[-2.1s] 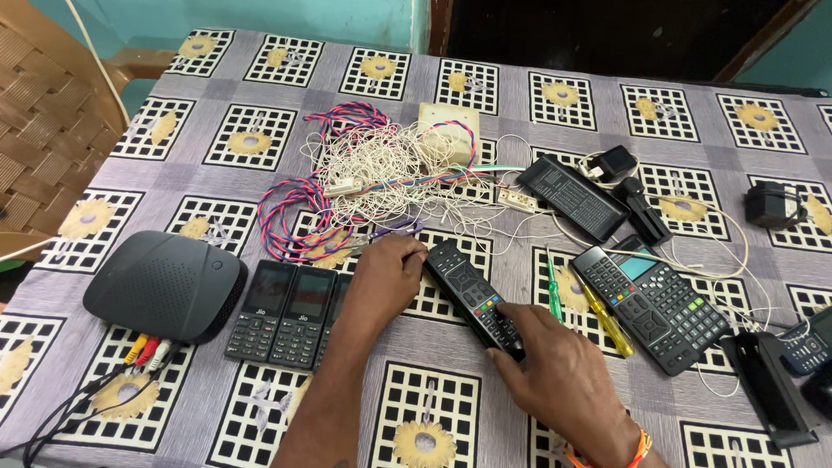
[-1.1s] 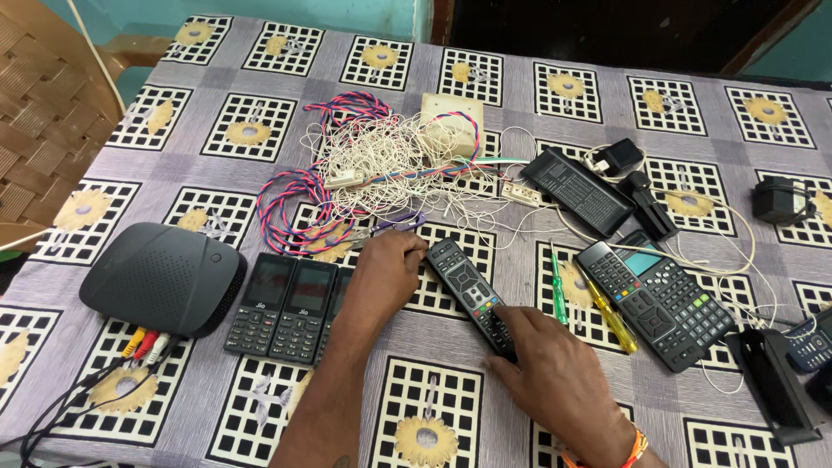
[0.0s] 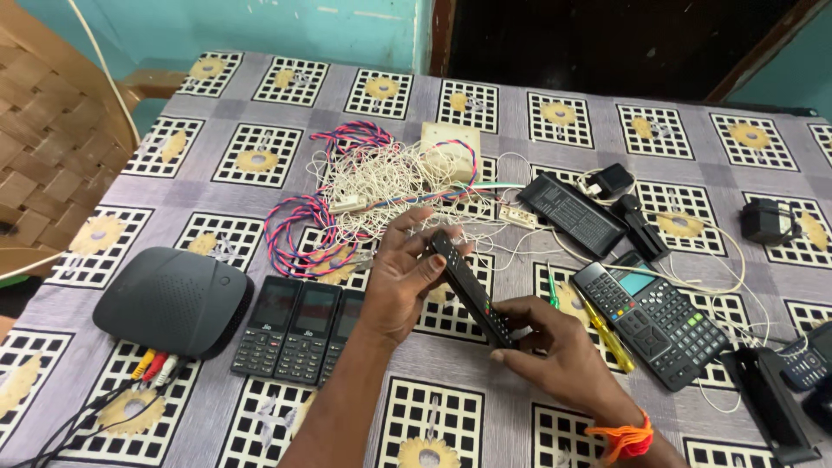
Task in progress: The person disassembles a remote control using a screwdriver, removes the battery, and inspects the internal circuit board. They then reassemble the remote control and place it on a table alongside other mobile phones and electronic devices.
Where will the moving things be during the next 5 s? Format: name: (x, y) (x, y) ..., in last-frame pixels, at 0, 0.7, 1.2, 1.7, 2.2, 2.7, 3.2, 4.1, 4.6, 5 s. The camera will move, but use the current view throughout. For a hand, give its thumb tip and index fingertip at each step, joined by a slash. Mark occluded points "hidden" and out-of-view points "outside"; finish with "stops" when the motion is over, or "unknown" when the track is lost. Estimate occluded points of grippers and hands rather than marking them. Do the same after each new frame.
black remote control: (471, 291) (497, 280) (498, 277) (500, 278) (503, 286) (509, 294) (518, 304) (513, 302) (528, 306) (521, 328)
left hand: (442, 258)/(432, 224) (441, 253)/(437, 241) (434, 252)/(431, 245) (434, 253)/(434, 248) (444, 257)/(442, 250) (459, 266)/(456, 263) (475, 277)/(472, 269) (490, 289)/(485, 276) (494, 293)/(487, 278) (477, 287)/(490, 265)
right hand: (496, 354)/(497, 306) (538, 307)/(531, 280) (541, 304)/(542, 280) (543, 302)/(545, 280) (529, 313)/(535, 282) (528, 315)/(530, 288) (520, 321)/(527, 293) (515, 319)/(523, 291) (553, 305)/(549, 276) (535, 311)/(519, 331)

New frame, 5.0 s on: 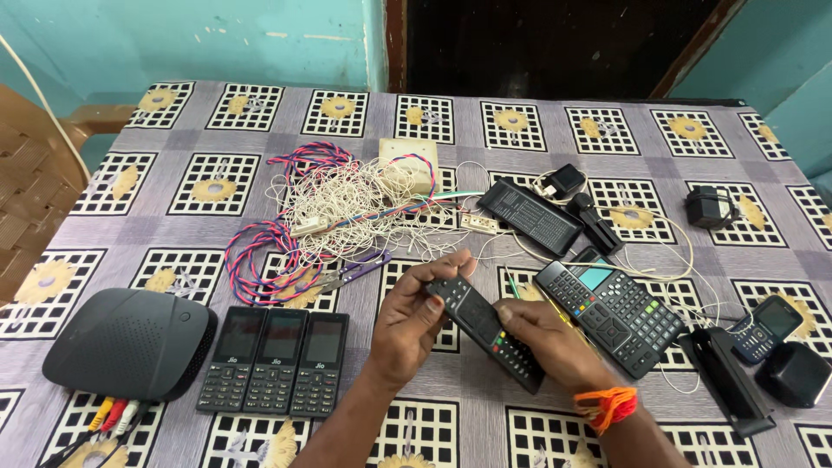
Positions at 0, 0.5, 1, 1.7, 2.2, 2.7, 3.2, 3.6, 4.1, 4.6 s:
black remote control: (486, 331) (470, 321) (481, 308) (480, 307) (482, 309) (482, 311) (477, 301) (469, 303) (475, 311) (469, 306)
left hand: (439, 295)/(449, 272) (420, 280)/(433, 246) (426, 300)/(453, 276) (436, 292)/(450, 278) (459, 308)/(460, 292) (455, 307)/(458, 296) (436, 286)/(433, 270) (436, 299)/(431, 277) (459, 316)/(459, 295) (459, 315)/(458, 298)
right hand: (500, 312)/(488, 333) (490, 313)/(479, 318) (498, 318)/(496, 297) (493, 320)/(491, 299) (490, 325)/(490, 300) (489, 325)/(491, 302) (500, 328)/(496, 294) (496, 337)/(492, 298) (492, 336)/(491, 299) (491, 328)/(488, 300)

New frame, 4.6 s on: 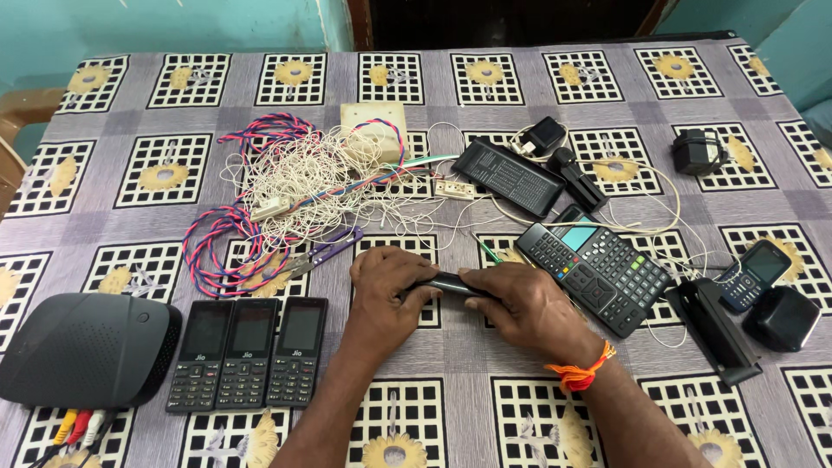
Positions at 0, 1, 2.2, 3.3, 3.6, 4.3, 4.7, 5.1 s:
left hand: (435, 292)/(434, 274) (441, 311)/(445, 275) (434, 304)/(433, 283) (447, 289)/(437, 254) (442, 285)/(444, 261) (442, 281)/(452, 271) (441, 281)/(448, 266) (450, 288)/(433, 254)
right hand: (469, 304)/(465, 274) (463, 328)/(459, 278) (461, 305)/(460, 282) (474, 286)/(463, 278) (465, 294)/(457, 275) (465, 292)/(461, 273) (465, 290)/(460, 271) (465, 284)/(455, 268)

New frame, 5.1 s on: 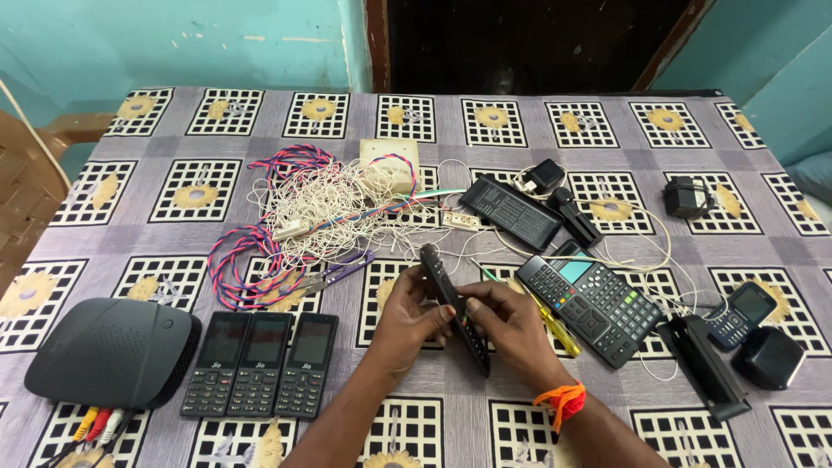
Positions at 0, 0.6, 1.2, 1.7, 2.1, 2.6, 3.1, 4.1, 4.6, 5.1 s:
black remote control: (455, 309) (431, 304) (428, 310) (444, 318) (447, 333) (444, 331) (440, 334) (451, 398) (446, 383) (433, 388)
left hand: (453, 307)/(438, 275) (401, 272)/(407, 248) (403, 268)/(405, 251) (406, 281)/(414, 282) (417, 280)/(419, 309) (413, 278)/(419, 307) (403, 272)/(387, 283) (412, 405)/(403, 372) stops
right hand: (467, 305)/(458, 289) (460, 313)/(442, 305) (449, 324)/(440, 300) (470, 330)/(460, 309) (477, 300)/(472, 308) (469, 313)/(470, 322) (485, 339)/(491, 316) (499, 396)/(495, 374) (492, 348)/(530, 370) (428, 342)/(452, 366)

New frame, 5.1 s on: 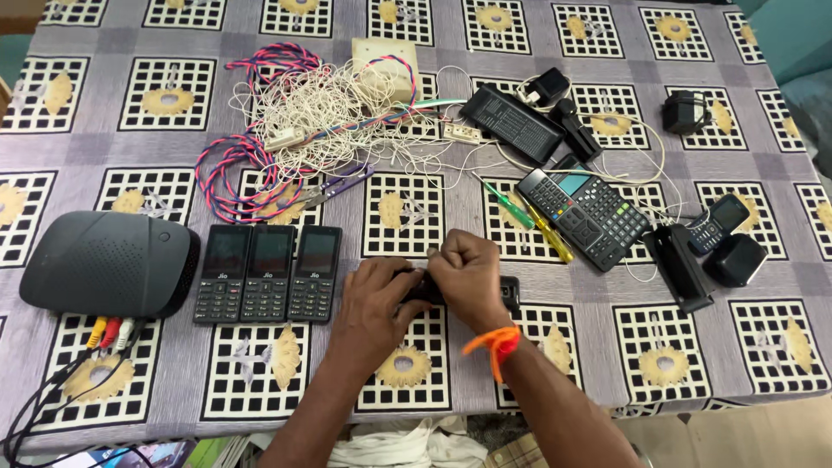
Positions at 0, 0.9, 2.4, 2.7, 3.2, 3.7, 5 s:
black remote control: (442, 291) (456, 297) (465, 298) (464, 301) (450, 298) (456, 299) (433, 296)
yellow screwdriver: (547, 231) (556, 238) (544, 280) (520, 278) (484, 288) (544, 297) (477, 253)
left hand: (424, 309)/(416, 276) (433, 326)/(422, 286) (445, 337)/(458, 307) (446, 338)/(460, 308) (433, 322)/(434, 294) (449, 327)/(450, 279) (447, 331)/(429, 264)
right hand: (436, 252)/(460, 272) (560, 258)/(563, 240) (519, 281)/(521, 269) (497, 276)/(498, 264) (472, 283)/(473, 270) (526, 286)/(529, 273) (461, 254)/(463, 242)

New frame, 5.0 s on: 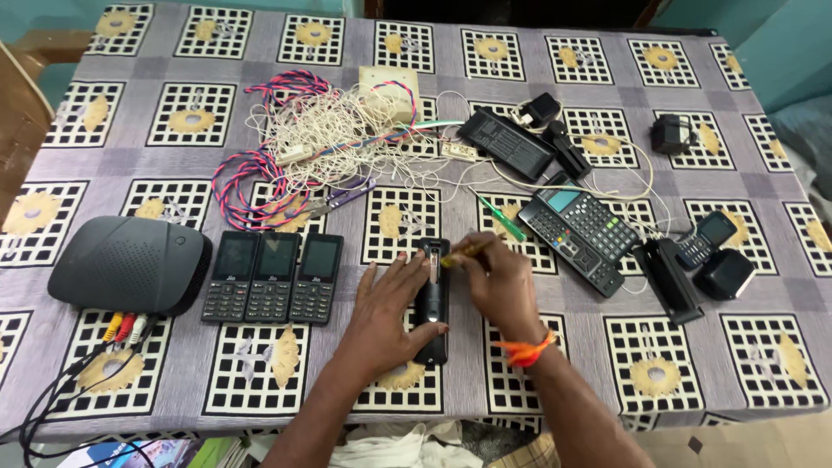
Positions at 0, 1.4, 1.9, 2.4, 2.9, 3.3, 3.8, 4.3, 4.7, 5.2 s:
black remote control: (432, 300) (436, 284) (423, 286) (434, 281) (433, 286) (412, 265) (411, 287) (392, 278) (389, 277) (382, 285)
yellow screwdriver: (468, 251) (496, 253) (471, 274) (490, 245) (519, 243) (520, 242) (513, 245) (476, 259) (482, 268) (482, 268)
left hand: (444, 335)/(428, 269) (426, 310)/(417, 265) (419, 307)/(410, 272) (418, 307)/(410, 271) (429, 310)/(413, 273) (400, 285)/(384, 265) (407, 319)/(387, 292) (385, 323)/(362, 283) (380, 341)/(364, 294) (395, 352)/(372, 311)
right hand: (459, 260)/(461, 249) (486, 255)/(489, 245) (460, 276)/(461, 265) (488, 254)/(485, 245) (511, 243)/(511, 236) (512, 240)/(518, 233) (497, 252)/(512, 225) (471, 269)/(481, 246) (539, 243)/(546, 239) (555, 277)/(578, 243)

